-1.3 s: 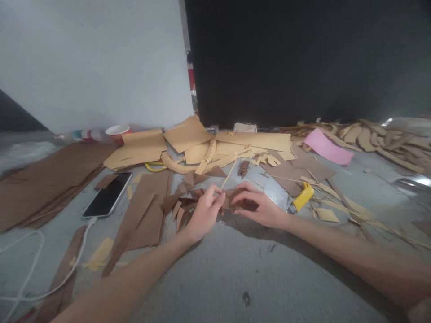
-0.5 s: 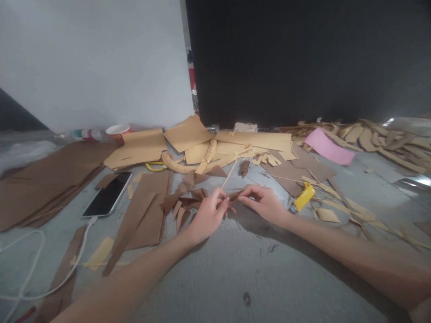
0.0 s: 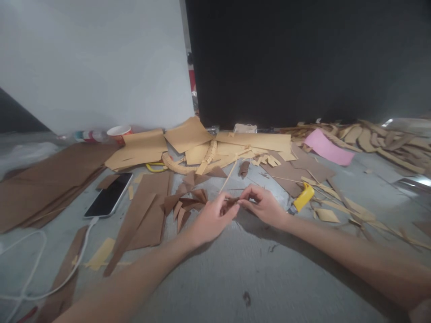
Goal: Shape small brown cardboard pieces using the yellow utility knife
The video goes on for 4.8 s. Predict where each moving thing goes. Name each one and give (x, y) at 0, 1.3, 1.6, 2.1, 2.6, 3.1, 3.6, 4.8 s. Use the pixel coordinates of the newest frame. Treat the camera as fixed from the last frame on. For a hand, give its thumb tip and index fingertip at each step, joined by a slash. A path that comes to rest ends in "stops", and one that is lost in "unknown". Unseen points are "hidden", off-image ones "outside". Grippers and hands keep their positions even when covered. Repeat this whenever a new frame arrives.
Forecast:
left hand: (238, 206)/(235, 206) (237, 202)/(236, 209) (238, 206)/(236, 212) (238, 206)/(237, 211) (237, 205)/(237, 212) (238, 207)/(234, 217) (241, 207)/(236, 217) (237, 205)/(231, 214)
right hand: (238, 200)/(242, 201) (238, 201)/(232, 197) (238, 199)/(233, 192) (239, 198)/(233, 194) (240, 197)/(234, 194) (237, 203)/(240, 208) stops

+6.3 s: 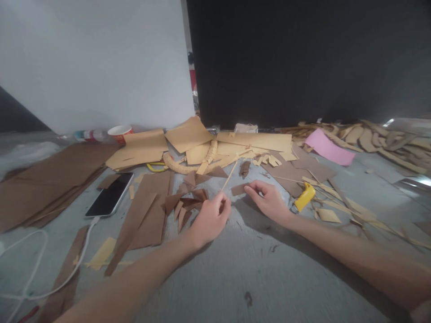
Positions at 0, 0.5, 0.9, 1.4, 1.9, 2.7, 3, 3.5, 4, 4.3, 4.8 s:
small brown cardboard piece: (239, 189) (239, 192) (239, 193) (239, 194) (240, 195) (240, 193) (240, 193) (238, 195) (236, 199) stops
left hand: (229, 200)/(230, 208) (232, 214)/(242, 200) (232, 215)/(240, 200) (233, 216)/(240, 201) (233, 216)/(241, 202) (231, 215)/(243, 202) (232, 215)/(242, 201) (232, 213)/(242, 207) (231, 211)/(239, 200) stops
right hand: (246, 187)/(252, 199) (241, 193)/(244, 193) (243, 194)/(239, 192) (246, 196)/(241, 197) (249, 198)/(240, 197) (249, 203)/(240, 202) (249, 203)/(239, 201) (248, 203)/(240, 198) (241, 205)/(236, 197) (238, 213)/(240, 201) (241, 205)/(242, 209)

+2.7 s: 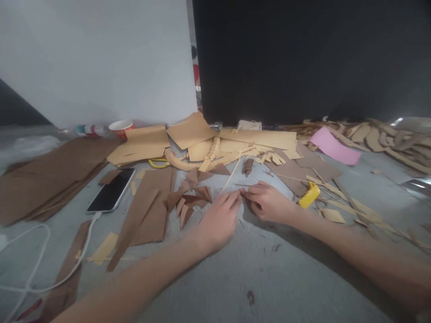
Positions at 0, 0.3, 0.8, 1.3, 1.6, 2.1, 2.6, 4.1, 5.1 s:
small brown cardboard piece: (242, 191) (242, 191) (240, 193) (238, 197) (242, 201) (240, 199) (241, 196) stops
right hand: (251, 201)/(242, 200) (252, 202)/(241, 199) (251, 201)/(242, 195) (243, 203)/(238, 195) (240, 212)/(243, 199) (244, 203)/(244, 207) (244, 195)/(247, 195) (246, 199)/(244, 202) (247, 194)/(244, 196)

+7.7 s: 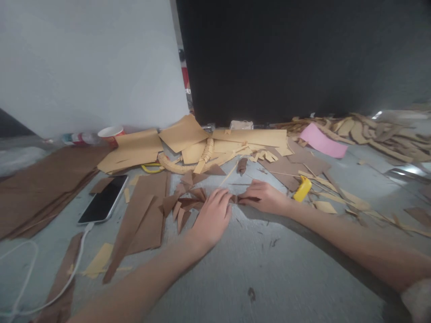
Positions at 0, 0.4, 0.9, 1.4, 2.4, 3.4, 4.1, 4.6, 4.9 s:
left hand: (230, 204)/(235, 197) (231, 205)/(234, 207) (230, 204)/(234, 208) (230, 210)/(238, 202) (231, 210)/(235, 204) (227, 211)/(237, 199) stops
right hand: (240, 203)/(239, 202) (240, 205)/(239, 203) (243, 204)/(241, 206) (245, 201)/(241, 203) (238, 193)/(244, 197) (246, 200)/(257, 210) (241, 189)/(245, 196) (241, 190)/(249, 199) (240, 193)/(246, 200)

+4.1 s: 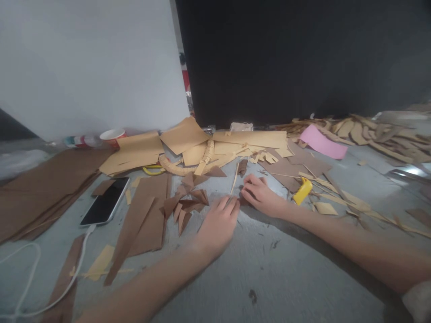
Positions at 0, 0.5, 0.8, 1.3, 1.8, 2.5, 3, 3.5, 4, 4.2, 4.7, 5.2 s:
left hand: (229, 215)/(239, 204) (230, 215)/(239, 204) (230, 214)/(239, 203) (229, 215)/(240, 203) (228, 214)/(240, 202) (228, 213)/(239, 204) (225, 211)/(240, 206) (223, 210)/(239, 201) (228, 206)/(239, 200) (236, 207)/(239, 207) (235, 200)/(229, 214) (236, 202)/(233, 214)
right hand: (242, 191)/(245, 198) (241, 192)/(250, 200) (241, 194)/(247, 201) (240, 196)/(245, 198) (240, 195)/(243, 198) (244, 200)/(244, 205) (248, 204)/(245, 208) (243, 202)/(243, 204) (241, 193)/(242, 200) (240, 196)/(243, 203) (239, 201)/(241, 206) (237, 203)/(240, 209)

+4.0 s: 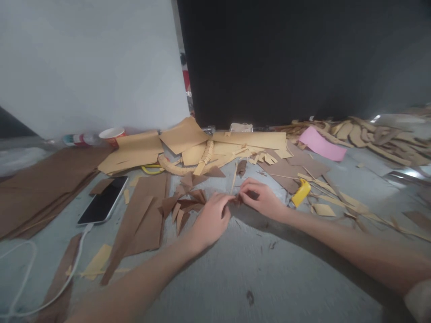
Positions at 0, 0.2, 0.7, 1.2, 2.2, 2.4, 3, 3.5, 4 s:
left hand: (227, 207)/(238, 200) (235, 208)/(238, 207) (234, 201)/(227, 214) (235, 202)/(231, 214) (235, 202)/(235, 211) (230, 197)/(234, 213) (234, 200)/(232, 214) stops
right hand: (240, 193)/(241, 201) (239, 196)/(241, 203) (238, 201)/(239, 206) (236, 203)/(239, 210) (240, 202)/(241, 206) (243, 203)/(247, 210) (243, 204)/(237, 202) (238, 203)/(236, 205) (238, 209)/(232, 203)

